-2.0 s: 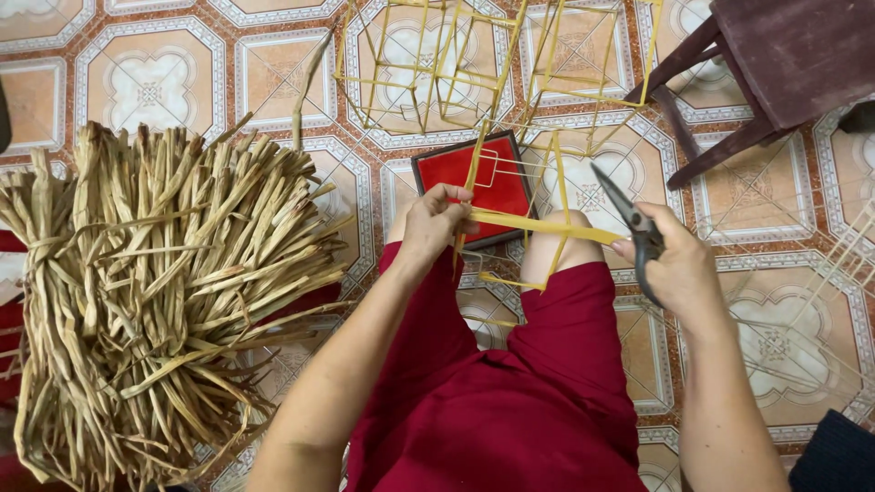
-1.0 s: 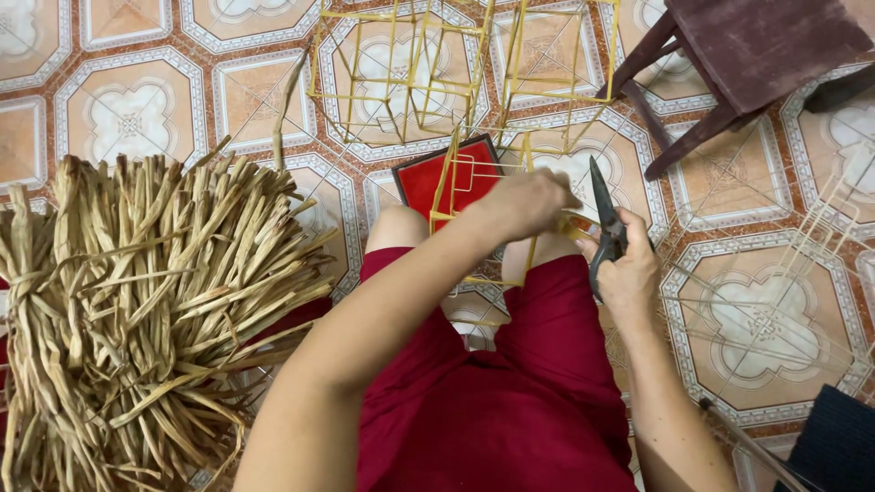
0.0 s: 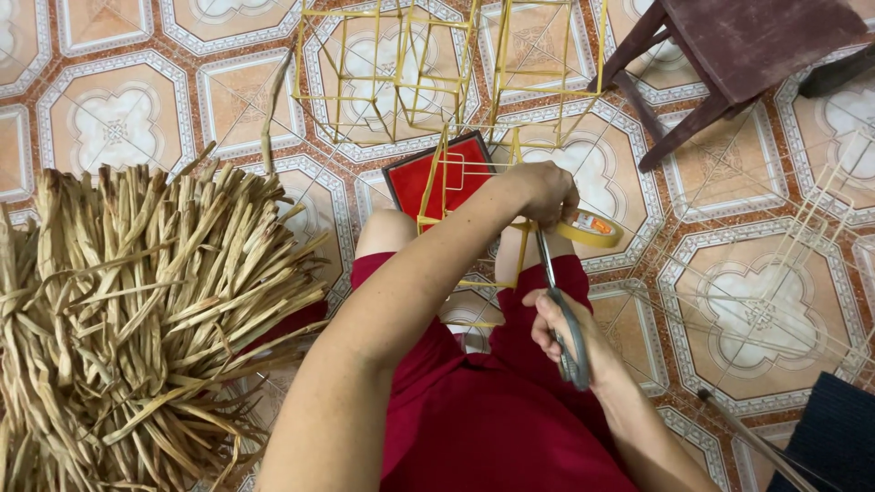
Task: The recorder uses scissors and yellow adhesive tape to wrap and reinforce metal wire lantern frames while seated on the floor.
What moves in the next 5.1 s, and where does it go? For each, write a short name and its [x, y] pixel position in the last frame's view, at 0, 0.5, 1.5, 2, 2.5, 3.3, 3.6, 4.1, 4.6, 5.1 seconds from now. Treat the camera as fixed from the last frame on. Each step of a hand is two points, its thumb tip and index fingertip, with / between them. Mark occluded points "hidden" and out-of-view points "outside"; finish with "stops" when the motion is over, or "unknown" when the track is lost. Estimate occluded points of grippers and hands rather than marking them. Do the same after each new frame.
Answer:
black scissors: [556, 301] [568, 270] [513, 337] [596, 146] [535, 235] [544, 211] [550, 261] [528, 254] [527, 238] [566, 204]
yellow tape roll: [589, 228] [615, 137] [398, 126] [406, 174] [382, 235] [383, 250] [500, 315] [475, 271] [479, 264] [562, 226]
yellow-taped wire lantern frame: [473, 212] [470, 212] [463, 240] [478, 247] [451, 207] [452, 204] [434, 214] [430, 205] [441, 200] [439, 200]
left hand: [545, 235]/[564, 223] [564, 172]/[577, 155] [406, 143]/[413, 138] [434, 210]/[429, 183] [407, 259]/[405, 251] [394, 298]/[393, 270] [458, 360]/[471, 325] [398, 266]/[393, 263] [420, 264]/[412, 258] [421, 259]/[408, 248]
right hand: [543, 299]/[527, 307] [538, 271]/[528, 275] [501, 342]/[507, 302] [568, 158]/[559, 142] [504, 244]/[512, 214] [514, 222]/[522, 202] [523, 279]/[523, 234] [499, 269]/[492, 249] [503, 254]/[492, 230] [553, 231]/[561, 191]

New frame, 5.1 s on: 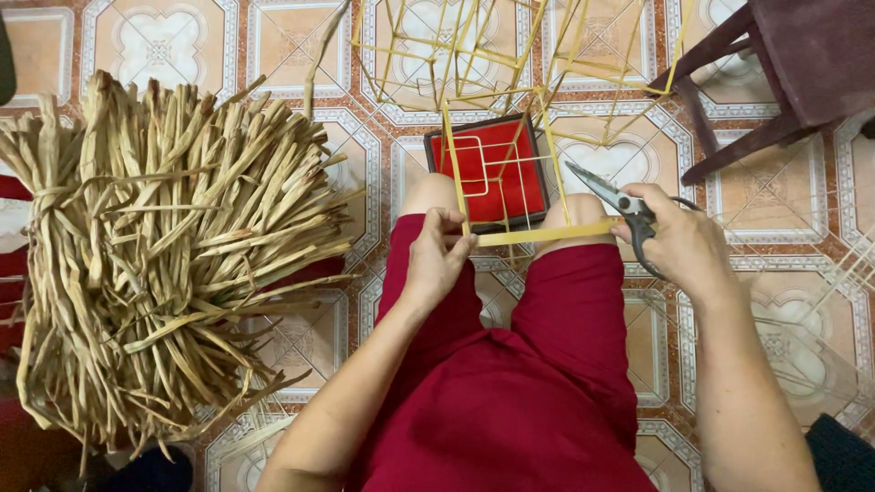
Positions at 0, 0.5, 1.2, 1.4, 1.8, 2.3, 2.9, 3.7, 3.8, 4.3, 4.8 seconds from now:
black scissors: [632, 208] [608, 210] [634, 224] [637, 230] [619, 326] [591, 292] [624, 244] [622, 114] [619, 106] [594, 118] [600, 118]
yellow tape roll: [622, 228] [594, 232] [605, 241] [608, 243] [615, 248] [634, 235] [625, 91] [561, 153] [549, 147] [528, 160] [534, 159]
left hand: [471, 233]/[460, 220] [540, 248]/[562, 221] [605, 241]/[594, 215] [608, 240]/[601, 215] [595, 242]/[599, 238] [589, 231]/[609, 231] [596, 147]/[605, 132] [507, 184]/[525, 168] [497, 177]/[513, 161] [466, 152]/[470, 137] [467, 160]/[465, 142]
right hand: [612, 232]/[628, 194] [613, 228]/[618, 190] [609, 245]/[645, 209] [605, 248]/[648, 216] [600, 334]/[602, 307] [587, 293]/[563, 293] [589, 259]/[598, 239] [580, 148]/[603, 101] [574, 144]/[593, 102] [563, 146]/[574, 116] [569, 143]/[578, 117]

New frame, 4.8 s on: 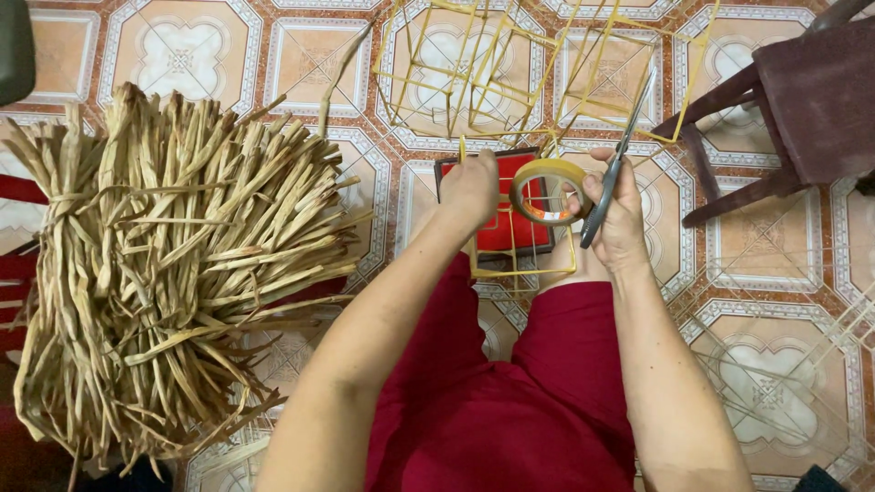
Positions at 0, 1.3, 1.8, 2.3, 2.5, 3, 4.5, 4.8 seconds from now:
black scissors: [618, 157] [621, 182] [632, 189] [635, 191] [669, 192] [588, 260] [557, 242] [617, 131]
yellow tape roll: [550, 191] [589, 212] [590, 209] [595, 212] [595, 187] [598, 188] [383, 206] [393, 204]
yellow-taped wire lantern frame: [520, 219] [512, 212] [513, 213] [510, 217] [506, 219] [504, 219] [500, 209] [526, 203]
left hand: [481, 186]/[480, 167] [499, 196]/[505, 178] [556, 196]/[546, 188] [571, 214]/[586, 206] [563, 208]/[578, 199] [566, 206]/[583, 194] [400, 234]/[395, 222] [412, 235]/[407, 221]
right hand: [586, 179]/[596, 154] [597, 197]/[606, 171] [604, 205]/[618, 180] [607, 208]/[628, 184] [632, 212]/[673, 178] [586, 269]/[579, 267] [547, 272]/[563, 238] [582, 169]/[611, 131]

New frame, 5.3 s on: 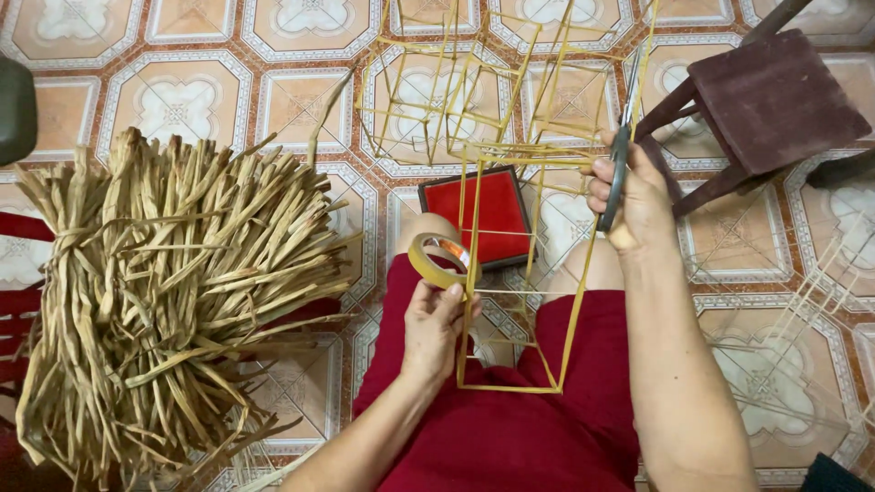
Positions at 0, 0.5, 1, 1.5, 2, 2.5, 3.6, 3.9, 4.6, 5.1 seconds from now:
black scissors: [622, 141] [717, 215] [594, 305] [575, 288] [661, 311] [641, 293] [598, 244] [620, 233] [598, 237] [737, 252]
yellow tape roll: [440, 260] [430, 245] [522, 315] [509, 289] [611, 323] [618, 289] [563, 260] [564, 254] [522, 250] [711, 268]
yellow-taped wire lantern frame: [526, 267] [525, 252] [525, 252] [529, 251] [525, 255] [527, 260] [493, 257] [544, 281] [531, 245] [527, 246]
left hand: [453, 284]/[451, 273] [437, 299]/[435, 286] [458, 296]/[464, 274] [463, 263]/[456, 249] [467, 264]/[461, 243] [471, 263]/[460, 244] [498, 252]/[491, 273] [502, 241]/[488, 267] [456, 230]/[458, 253] [457, 236]/[458, 242]
right hand: [599, 162]/[606, 137] [661, 217]/[672, 209] [562, 327]/[549, 293] [539, 301]/[534, 280] [621, 321]/[613, 297] [613, 304]/[631, 282] [565, 279]/[578, 221] [573, 262]/[577, 212] [560, 249]/[556, 220] [691, 270]/[697, 246]

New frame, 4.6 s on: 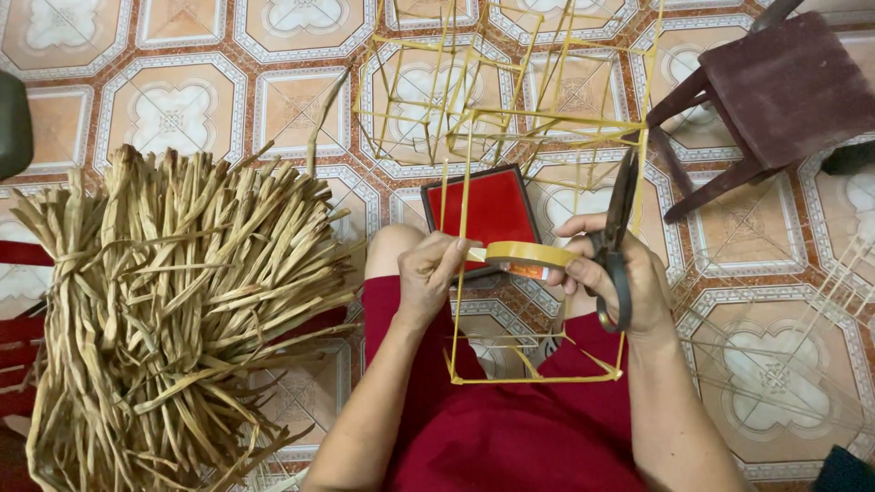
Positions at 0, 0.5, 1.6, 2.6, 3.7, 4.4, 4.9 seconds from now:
black scissors: [611, 246] [759, 255] [640, 250] [746, 270] [639, 269] [758, 293] [700, 282]
yellow tape roll: [530, 261] [731, 271] [625, 252] [655, 273] [550, 261] [706, 298] [672, 296]
yellow-taped wire lantern frame: [540, 253] [536, 253] [546, 253] [578, 283] [543, 271] [564, 272] [556, 268]
left hand: [461, 240]/[464, 262] [463, 246]/[464, 251] [496, 252]/[475, 239] [578, 237]/[551, 260] [498, 243]/[497, 263] [515, 261]/[515, 268] [507, 253]/[506, 260]
right hand: [571, 259]/[565, 228] [710, 274]/[715, 247] [624, 258]/[653, 228] [677, 285]/[695, 230] [594, 261]/[607, 250] [695, 303]/[715, 256] [657, 297]/[687, 256]

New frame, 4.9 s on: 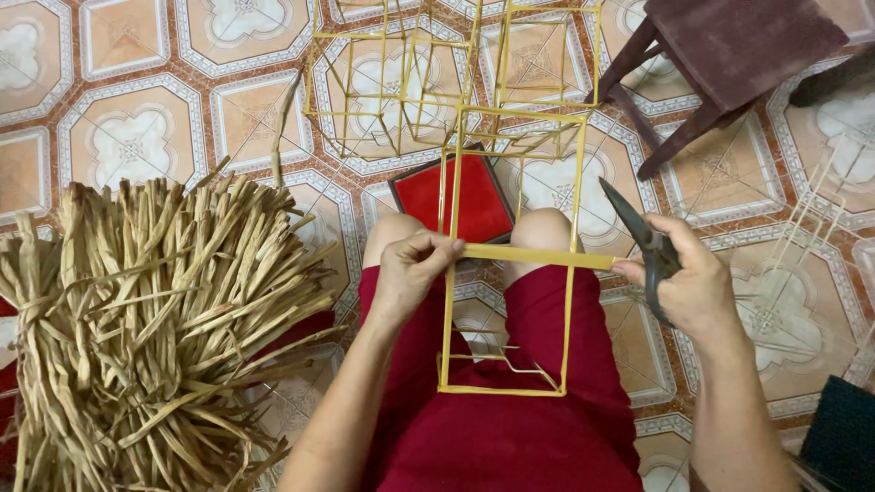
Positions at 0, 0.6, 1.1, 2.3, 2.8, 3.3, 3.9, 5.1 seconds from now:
black scissors: [654, 247] [616, 239] [617, 243] [655, 253] [615, 344] [600, 316] [594, 299] [573, 253]
yellow tape roll: [629, 265] [595, 255] [593, 257] [619, 258] [629, 250] [632, 246] [651, 229] [369, 203]
yellow-taped wire lantern frame: [511, 254] [511, 256] [511, 254] [508, 243] [508, 243] [508, 243] [508, 243] [499, 177]
left hand: [460, 246]/[462, 253] [482, 257]/[470, 251] [485, 234]/[478, 212] [600, 253]/[597, 243] [585, 252]/[604, 237] [588, 258]/[603, 236] [602, 238]/[617, 228] [393, 246]/[384, 239]
right hand: [614, 269]/[639, 224] [584, 258]/[618, 220] [587, 262]/[619, 226] [619, 270]/[650, 234] [605, 357]/[580, 346] [597, 324]/[567, 324] [589, 297]/[560, 310] [543, 275]/[538, 244]

